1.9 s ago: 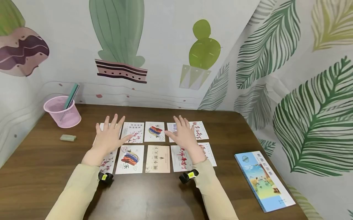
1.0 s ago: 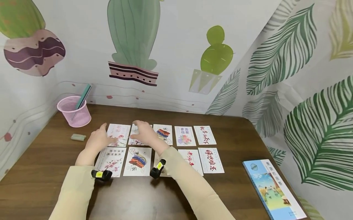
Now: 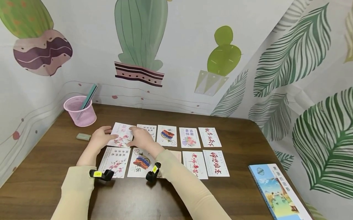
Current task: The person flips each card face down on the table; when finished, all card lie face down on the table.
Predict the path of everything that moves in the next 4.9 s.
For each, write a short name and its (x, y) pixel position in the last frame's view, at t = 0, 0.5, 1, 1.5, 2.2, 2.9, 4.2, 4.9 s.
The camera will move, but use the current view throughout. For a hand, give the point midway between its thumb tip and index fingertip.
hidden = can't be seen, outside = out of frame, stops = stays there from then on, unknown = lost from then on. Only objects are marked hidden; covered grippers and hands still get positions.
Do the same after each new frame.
card with pink flowers and pink lettering: (121, 135) (120, 133) (117, 121) (121, 118) (122, 117) (120, 128) (119, 133) (119, 133)
left hand: (113, 131) (113, 131) (109, 123) (117, 123) (121, 122) (113, 131) (113, 134) (137, 129)
right hand: (128, 137) (127, 137) (119, 126) (116, 119) (127, 118) (128, 128) (141, 128) (155, 133)

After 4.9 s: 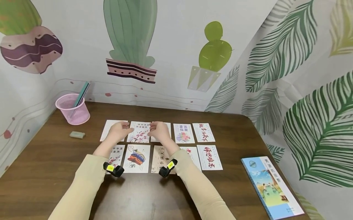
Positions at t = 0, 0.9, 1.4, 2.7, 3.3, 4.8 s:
card with plum blossoms and dark lettering: (139, 132) (140, 131) (141, 129) (140, 117) (143, 117) (139, 129)
left hand: (130, 127) (132, 128) (133, 126) (138, 120) (144, 122) (132, 128)
right hand: (149, 130) (146, 133) (146, 132) (137, 116) (146, 118) (149, 129)

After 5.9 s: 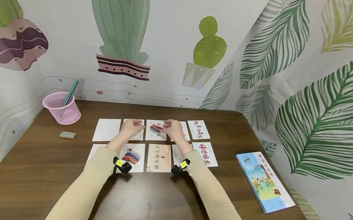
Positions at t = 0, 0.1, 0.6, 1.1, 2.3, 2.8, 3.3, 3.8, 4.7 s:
card with red and blue illustration: (156, 130) (156, 130) (156, 130) (157, 130) (158, 130) (158, 130) (157, 129) (158, 126) (159, 118)
left hand: (143, 124) (146, 124) (152, 125) (152, 124) (160, 123) (158, 118) (152, 121) (154, 126) (157, 120)
right hand: (162, 126) (164, 127) (164, 131) (164, 132) (164, 133) (164, 133) (164, 133) (164, 130) (156, 117)

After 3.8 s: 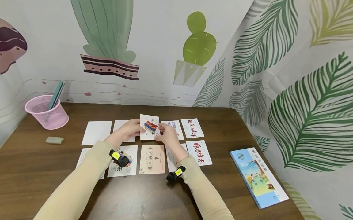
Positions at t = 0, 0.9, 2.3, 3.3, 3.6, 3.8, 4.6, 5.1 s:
card with red and blue illustration: (150, 127) (150, 119) (150, 126) (149, 130) stops
left hand: (146, 126) (149, 121) (142, 120) (140, 125) (140, 125) (143, 124) (158, 124) (165, 123)
right hand: (157, 131) (147, 118) (156, 124) (157, 128) (158, 128) (160, 126) (181, 129) (180, 131)

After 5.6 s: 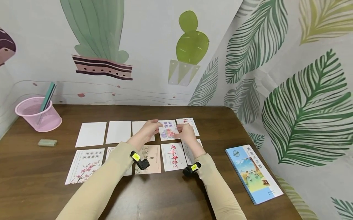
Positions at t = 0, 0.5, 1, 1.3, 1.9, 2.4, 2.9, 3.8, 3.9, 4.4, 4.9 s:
card with purple lettering and bouquet: (168, 130) (169, 128) (169, 127) (169, 127) (168, 117) (167, 117) (170, 118) (167, 125) (167, 126) stops
left hand: (160, 123) (158, 122) (163, 126) (162, 125) (164, 118) (168, 121) (166, 120) (160, 123) stops
right hand: (175, 131) (175, 131) (175, 130) (175, 129) (166, 118) (166, 118) (174, 117) (176, 124) (176, 125) (175, 127) (174, 127)

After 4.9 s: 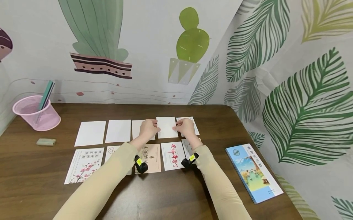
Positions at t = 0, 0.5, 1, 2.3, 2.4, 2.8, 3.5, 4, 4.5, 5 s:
white card with red calligraphy: (188, 126) (188, 126) (188, 126) (190, 126) (189, 126) (190, 125) (188, 117) (186, 116) (187, 120) (187, 123)
left hand: (159, 125) (163, 123) (180, 125) (185, 129) (185, 129) (184, 128) (190, 116) (187, 118) (182, 120) (181, 123)
right hand: (175, 127) (182, 123) (198, 126) (197, 125) (195, 125) (195, 124) (189, 119) (186, 122) (198, 117) (195, 122)

